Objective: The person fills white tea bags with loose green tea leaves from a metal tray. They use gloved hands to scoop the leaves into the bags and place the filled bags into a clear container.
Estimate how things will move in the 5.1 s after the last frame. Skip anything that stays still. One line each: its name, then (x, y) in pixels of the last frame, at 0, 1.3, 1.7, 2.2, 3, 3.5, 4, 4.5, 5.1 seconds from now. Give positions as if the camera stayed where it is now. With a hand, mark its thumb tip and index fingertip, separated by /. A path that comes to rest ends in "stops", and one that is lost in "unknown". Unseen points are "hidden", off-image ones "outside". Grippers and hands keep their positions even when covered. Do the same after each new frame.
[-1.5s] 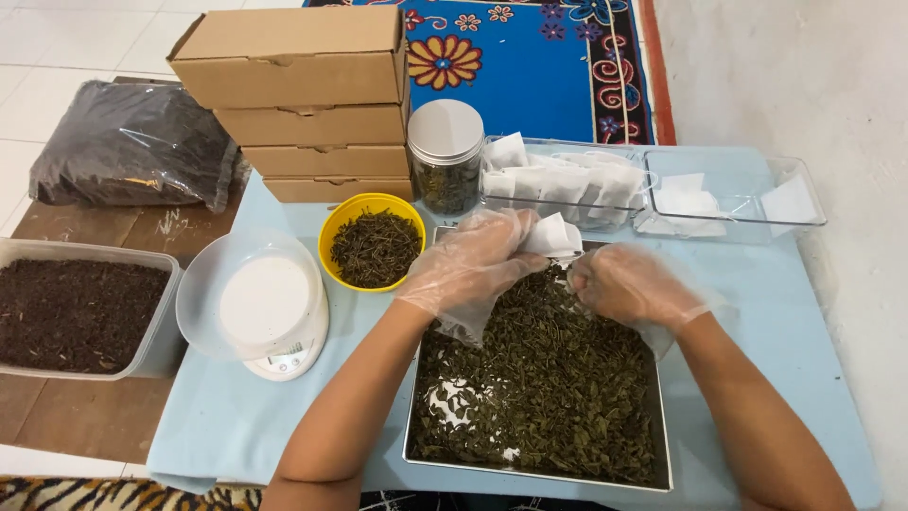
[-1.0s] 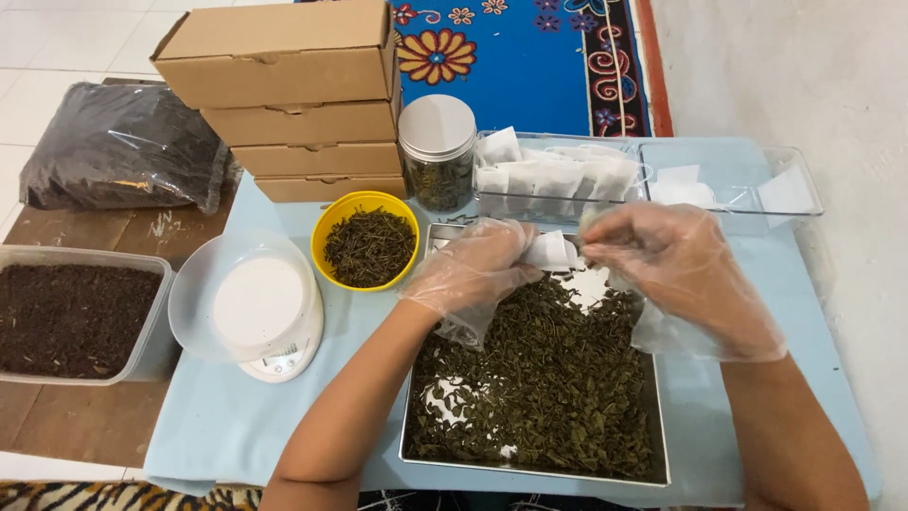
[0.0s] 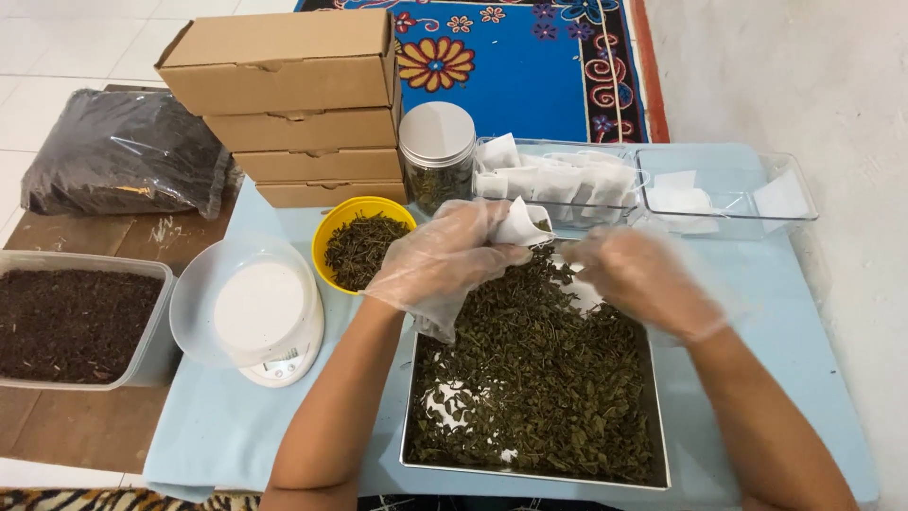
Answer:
white tea bag: (521, 226) (551, 265) (549, 266) (550, 263) (556, 259) (564, 241) (530, 216) (524, 234) (546, 262)
left hand: (506, 252)/(524, 232) (543, 292)/(530, 279) (536, 288)/(530, 274) (539, 286)/(526, 271) (545, 288)/(535, 273) (570, 278)/(558, 259) (522, 242)/(521, 221) (515, 255)/(506, 248) (533, 283)/(524, 277)
right hand: (574, 260)/(568, 255) (591, 272)/(593, 255) (591, 275)/(594, 241) (587, 273)/(587, 247) (581, 262)/(585, 258) (581, 257)/(581, 253) (565, 288)/(549, 272) (584, 283)/(577, 272) (602, 280)/(591, 262)

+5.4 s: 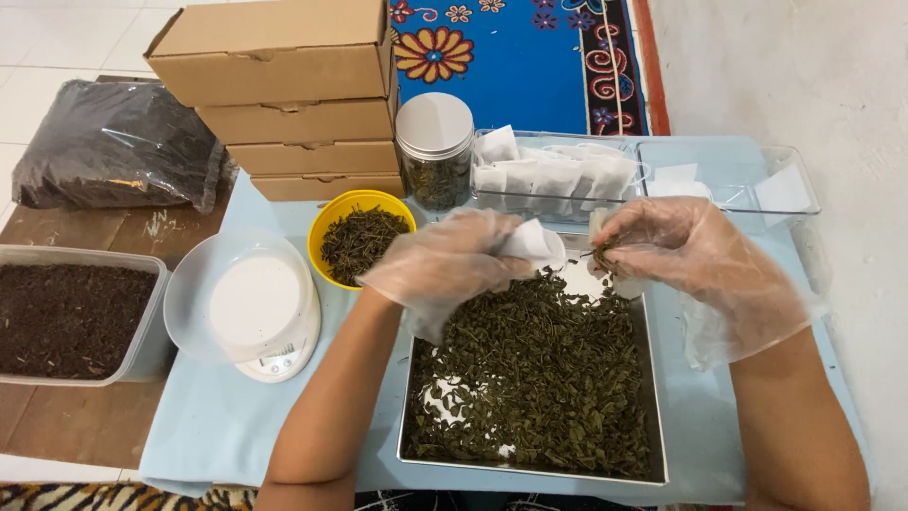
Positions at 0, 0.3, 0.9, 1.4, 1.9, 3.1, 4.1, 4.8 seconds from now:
white tea bag: (531, 244) (554, 269) (525, 265) (554, 269) (533, 259) (560, 259) (572, 242) (514, 265)
left hand: (527, 268)/(524, 262) (548, 304)/(573, 271) (527, 287)/(527, 278) (541, 288)/(572, 266) (532, 287)/(543, 275) (566, 292)/(564, 288) (573, 277)/(572, 271) (526, 282)/(522, 268)
right hand: (620, 267)/(606, 245) (602, 278)/(588, 250) (619, 265)/(612, 243) (601, 271)/(592, 247) (633, 259)/(626, 233) (608, 262)/(607, 246) (591, 258)/(604, 249) (529, 268)/(542, 268)

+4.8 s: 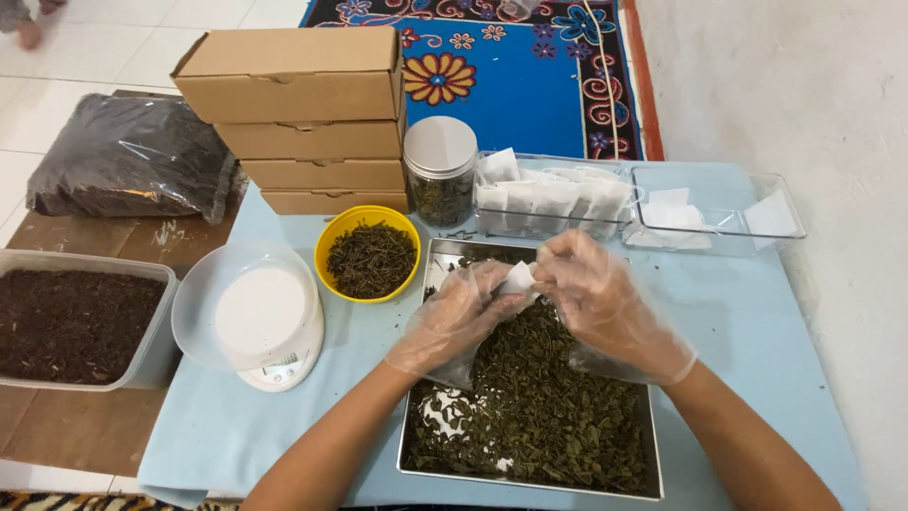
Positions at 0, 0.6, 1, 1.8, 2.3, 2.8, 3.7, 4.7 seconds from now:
white tea bag: (516, 281) (517, 292) (518, 283) (518, 310) (521, 288) (507, 271) (515, 276) (504, 266)
left hand: (528, 297)/(524, 284) (513, 315)/(514, 296) (519, 307)/(514, 283) (512, 296)/(515, 291) (519, 301)/(513, 287) (502, 285)/(505, 267) (499, 292)/(510, 249) (486, 275)/(499, 246)
right hand: (530, 284)/(543, 285) (532, 296)/(546, 299) (525, 298)/(532, 279) (523, 293)/(538, 297) (534, 292)/(542, 297) (579, 266)/(572, 269) (563, 265)/(565, 266) (547, 297)/(546, 293)

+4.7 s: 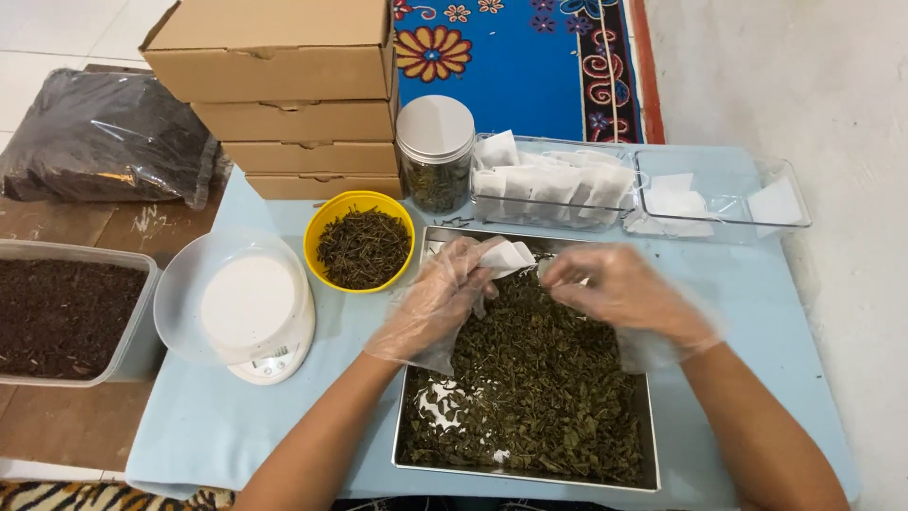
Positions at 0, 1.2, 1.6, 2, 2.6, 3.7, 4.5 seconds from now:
white tea bag: (505, 258) (519, 278) (522, 279) (536, 266) (174, 321) (194, 322) (231, 315)
left hand: (486, 268)/(499, 237) (513, 288)/(517, 271) (516, 291)/(524, 273) (528, 301)/(524, 263) (474, 292)/(476, 279) (480, 291)/(485, 271) (490, 289)/(491, 277)
right hand: (550, 291)/(549, 286) (545, 287)/(548, 279) (539, 293)/(545, 282) (554, 269)/(575, 268) (202, 288)/(200, 283) (213, 211)/(202, 219) (235, 335)/(228, 277)

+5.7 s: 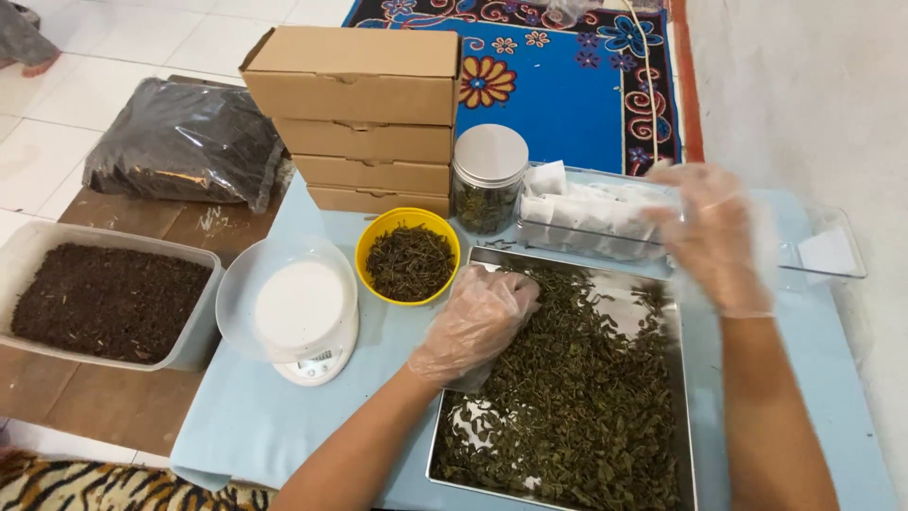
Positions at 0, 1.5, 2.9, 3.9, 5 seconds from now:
white tea bag: hidden (718, 224) (517, 257) (535, 254) (534, 304)
left hand: (510, 311)/(521, 294) (520, 298)/(526, 287) (539, 287)/(531, 287) (535, 285)/(535, 286) (559, 318)/(550, 277)
right hand: (649, 209)/(652, 179) (738, 224)/(734, 208) (571, 291)/(556, 282) (573, 300)/(544, 289) (542, 299)/(552, 309)

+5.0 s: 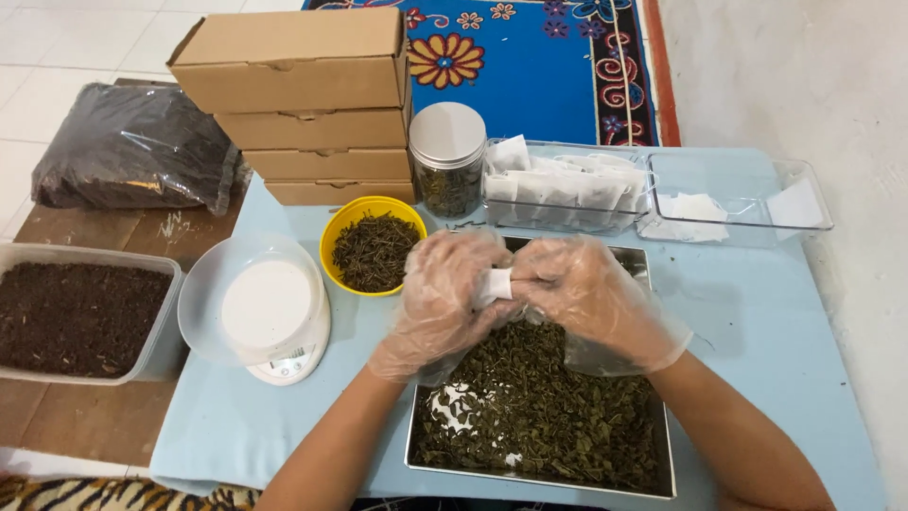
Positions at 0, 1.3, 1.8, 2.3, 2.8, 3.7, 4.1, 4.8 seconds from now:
white tea bag: (494, 285) (495, 262) (507, 282) (506, 282) (493, 275) (490, 267) (469, 252) (470, 252)
left hand: (521, 297)/(508, 257) (501, 274)/(494, 263) (516, 293)/(510, 275) (515, 299)/(511, 281) (523, 285)/(503, 258) (503, 277)/(489, 262) (491, 253)/(475, 240) (491, 260)/(477, 245)
right hand: (500, 279)/(512, 288) (550, 305)/(555, 308) (546, 284)/(545, 279) (524, 280)/(535, 275) (507, 282)/(517, 277) (571, 275)/(573, 270) (559, 275)/(559, 282) (510, 337)/(472, 329)

